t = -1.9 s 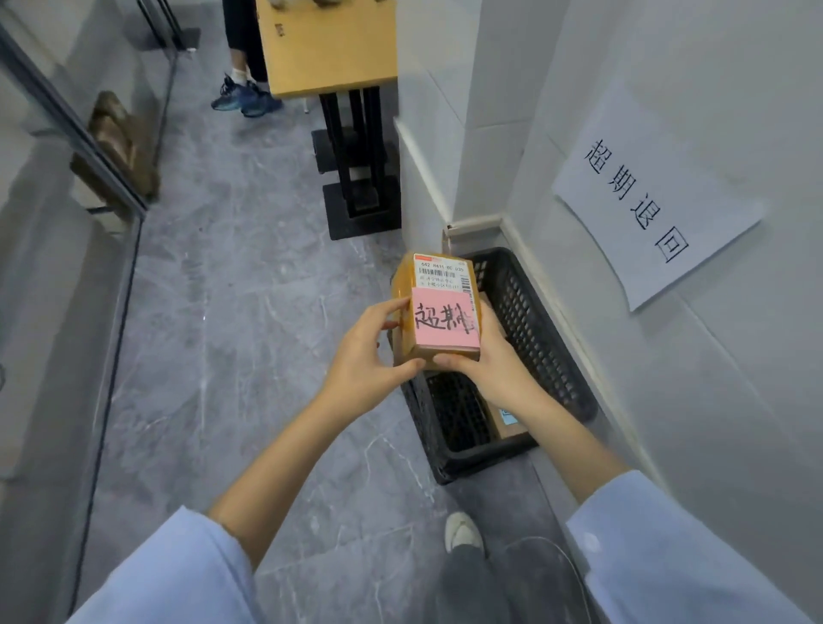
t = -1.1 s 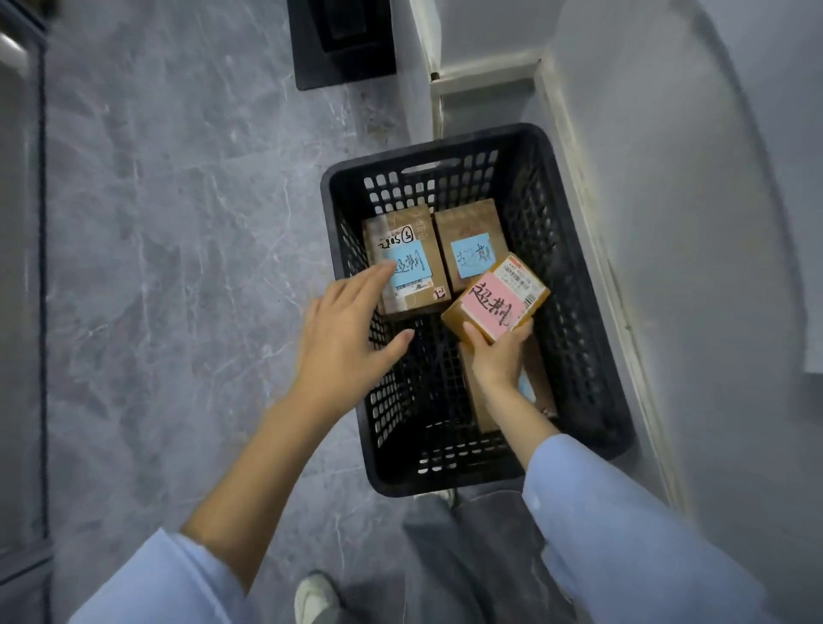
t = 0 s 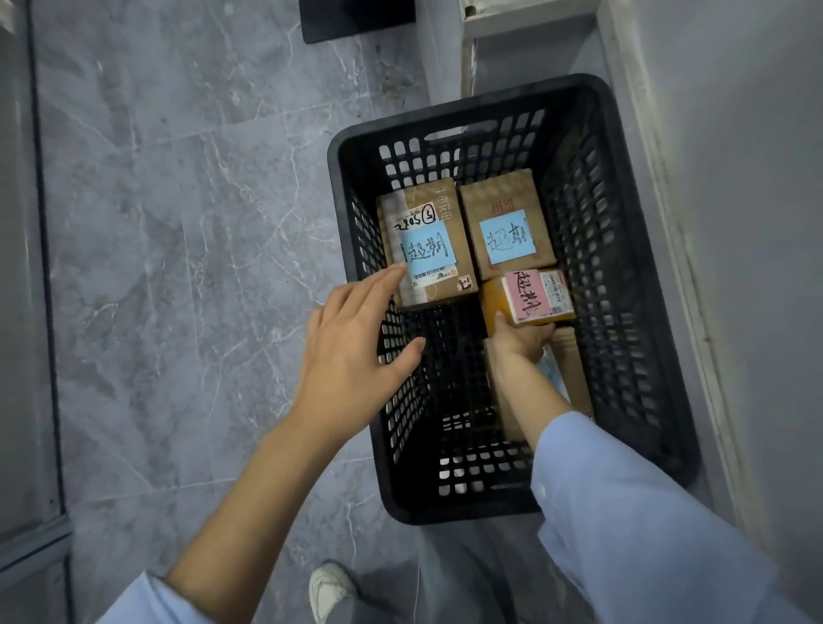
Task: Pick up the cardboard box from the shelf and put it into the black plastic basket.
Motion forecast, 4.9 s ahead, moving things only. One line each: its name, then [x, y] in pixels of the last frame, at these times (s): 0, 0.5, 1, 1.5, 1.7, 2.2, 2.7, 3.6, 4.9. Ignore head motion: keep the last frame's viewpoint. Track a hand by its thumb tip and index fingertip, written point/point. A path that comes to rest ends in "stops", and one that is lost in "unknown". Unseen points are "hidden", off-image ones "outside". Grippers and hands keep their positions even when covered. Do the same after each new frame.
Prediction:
left hand: [420, 335]/[401, 261] [167, 289]/[94, 181] unknown
right hand: [501, 315]/[556, 326] [378, 233]/[410, 169] unknown

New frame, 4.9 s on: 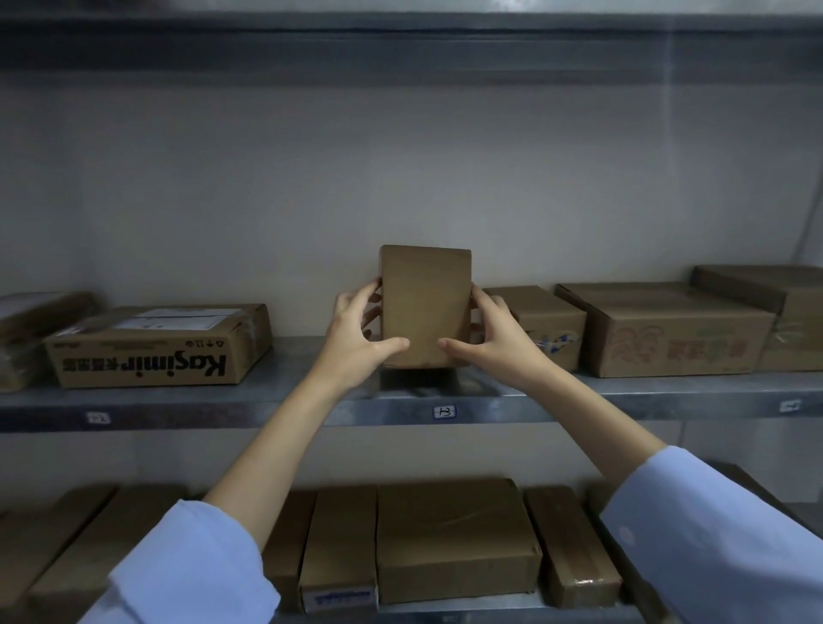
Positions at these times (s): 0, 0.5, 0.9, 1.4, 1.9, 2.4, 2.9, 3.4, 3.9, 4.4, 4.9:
small taped cardboard box with white label: [426, 306] [425, 293] [427, 292] [417, 296] [416, 303] [413, 334] stops
left hand: [408, 341]/[381, 279] [408, 331]/[382, 281] [407, 338]/[380, 280] [402, 339]/[367, 296] [405, 338]/[373, 290] [399, 354]/[372, 306] [399, 351]/[375, 304] [403, 303]/[383, 266] [528, 310]/[503, 262] [534, 338]/[501, 287] [524, 341]/[500, 299]
right hand: [437, 340]/[457, 282] [442, 337]/[467, 287] [435, 341]/[458, 283] [430, 338]/[459, 289] [430, 337]/[452, 277] [430, 348]/[450, 299] [431, 347]/[456, 293] [463, 288]/[470, 259] [548, 304]/[555, 276] [556, 328]/[564, 284] [552, 331]/[555, 289]

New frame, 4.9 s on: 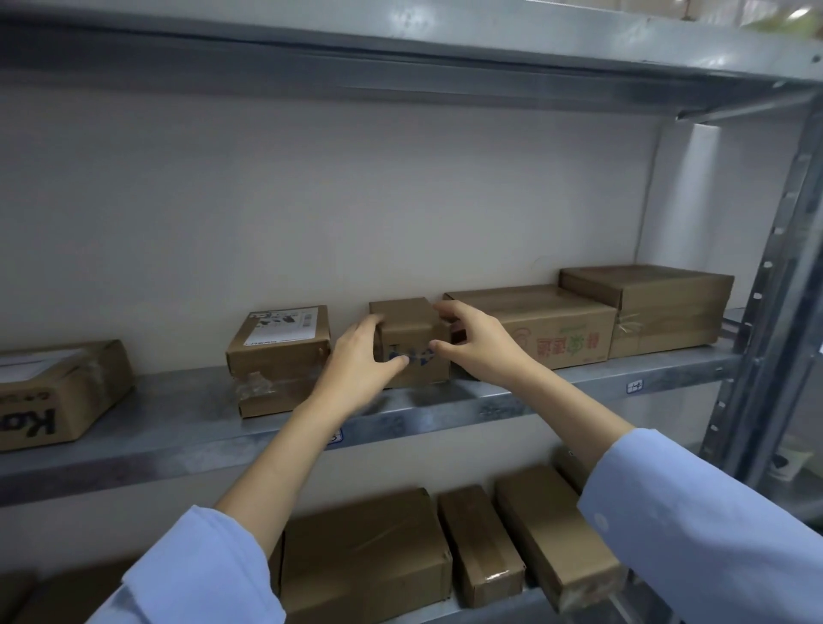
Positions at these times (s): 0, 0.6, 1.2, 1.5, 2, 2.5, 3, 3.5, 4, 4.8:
small cardboard box with blue note and barcode: [410, 341] [411, 343] [415, 304] [412, 298] [408, 288] [409, 301] [412, 295] [411, 317] [424, 321] [821, 499]
left hand: [407, 353]/[383, 313] [408, 355]/[380, 310] [406, 343]/[372, 285] [408, 345]/[370, 287] [412, 344]/[361, 276] [404, 344]/[364, 288] [402, 344]/[367, 281] [373, 336]/[351, 268] [400, 335]/[369, 293] [695, 492]/[692, 453]
right hand: [431, 342]/[434, 300] [418, 354]/[433, 309] [431, 345]/[445, 276] [420, 348]/[455, 274] [421, 336]/[446, 276] [421, 336]/[451, 302] [414, 346]/[439, 280] [433, 358]/[447, 289] [486, 354]/[510, 306] outside

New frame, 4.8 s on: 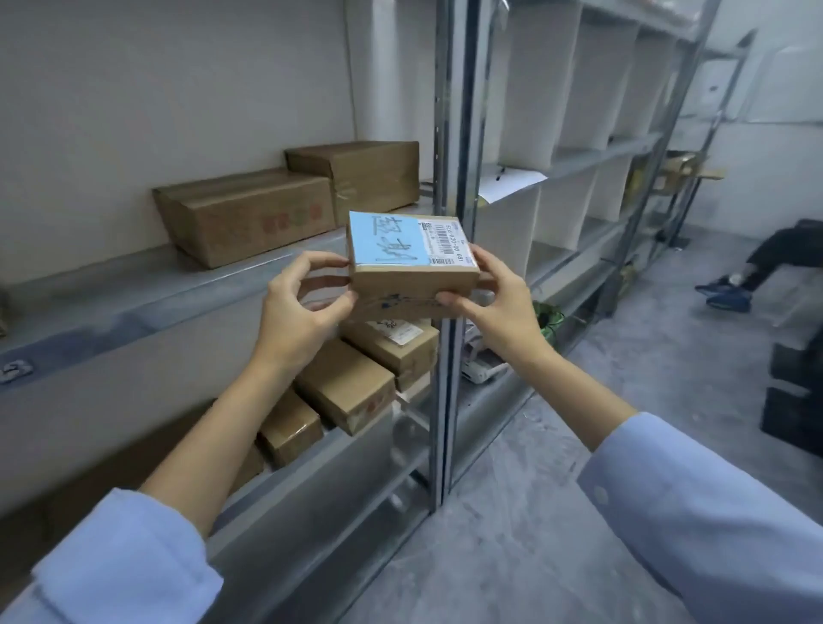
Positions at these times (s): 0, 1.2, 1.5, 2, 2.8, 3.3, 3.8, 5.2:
small cardboard box with blue note and barcode: [410, 265] outside outside outside outside outside outside hidden
left hand: [356, 291]/[349, 264] outside outside outside outside outside outside [643, 249]/[600, 205]
right hand: [438, 295]/[462, 241] outside outside outside outside outside outside [654, 260]/[629, 215]

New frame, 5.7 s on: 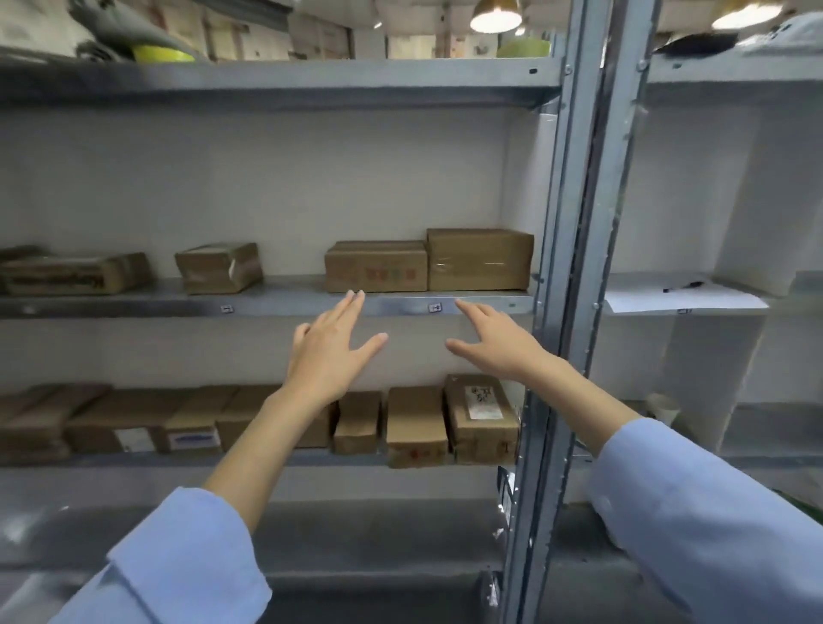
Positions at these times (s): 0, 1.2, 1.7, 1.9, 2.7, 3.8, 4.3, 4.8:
wide cardboard box with red and green print: [375, 266] [375, 266] [361, 262] [342, 262] [339, 256] [340, 243] stops
left hand: [383, 329]/[360, 286] [338, 269]/[325, 240] [325, 268]/[315, 241] [308, 267]/[298, 244] [308, 269]/[294, 245] [315, 267]/[290, 240] [313, 267]/[292, 238] [311, 272]/[283, 231]
right hand: [446, 337]/[456, 293] [406, 278]/[416, 247] [395, 271]/[410, 246] [382, 270]/[390, 247] [368, 272]/[380, 241] [374, 261]/[394, 236] [368, 262]/[392, 233] [365, 268]/[388, 232]

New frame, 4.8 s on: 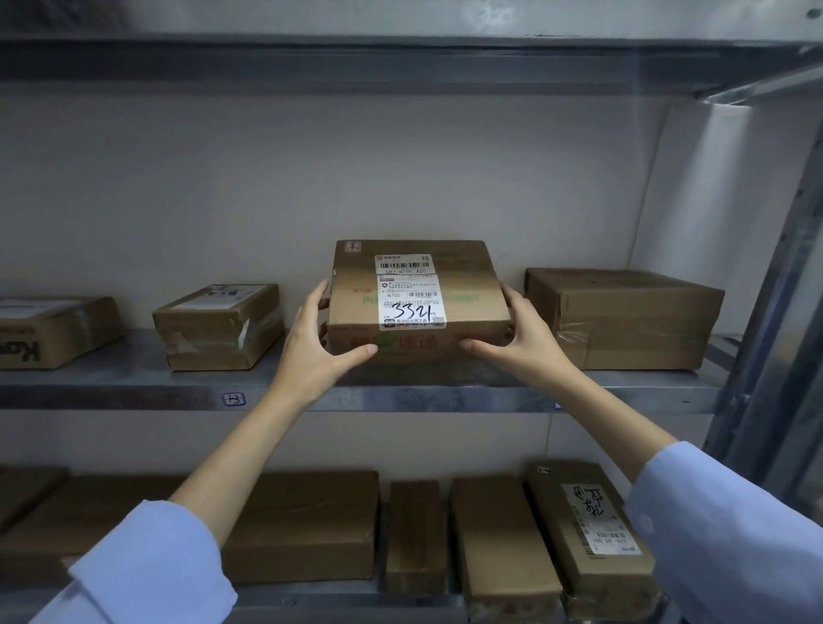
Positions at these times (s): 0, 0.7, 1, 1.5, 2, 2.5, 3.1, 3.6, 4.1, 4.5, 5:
wide cardboard box with red and green print: [417, 301] [404, 325] [399, 326] stops
large cardboard box with red heart print: [625, 318] [625, 318] [625, 318] [625, 318] [625, 318] [625, 318] [621, 320] [592, 318] [589, 319] [605, 290] [615, 273]
left hand: [374, 348]/[327, 279] [361, 344]/[337, 299] [356, 342]/[333, 299] [344, 315]/[328, 277] [422, 316]/[404, 276] [543, 303]/[520, 254] [580, 320]/[553, 271] [541, 320]/[513, 279] [538, 323]/[515, 282] [549, 317]/[526, 281] [561, 311]/[519, 255]
right hand: [461, 342]/[490, 281] [449, 339]/[466, 304] [443, 337]/[461, 307] [449, 302]/[476, 275] [520, 286]/[547, 252] [670, 291]/[701, 254] [660, 304]/[685, 268] [638, 302]/[651, 270] [632, 313]/[648, 279] [651, 309]/[672, 278] [658, 320]/[709, 256]

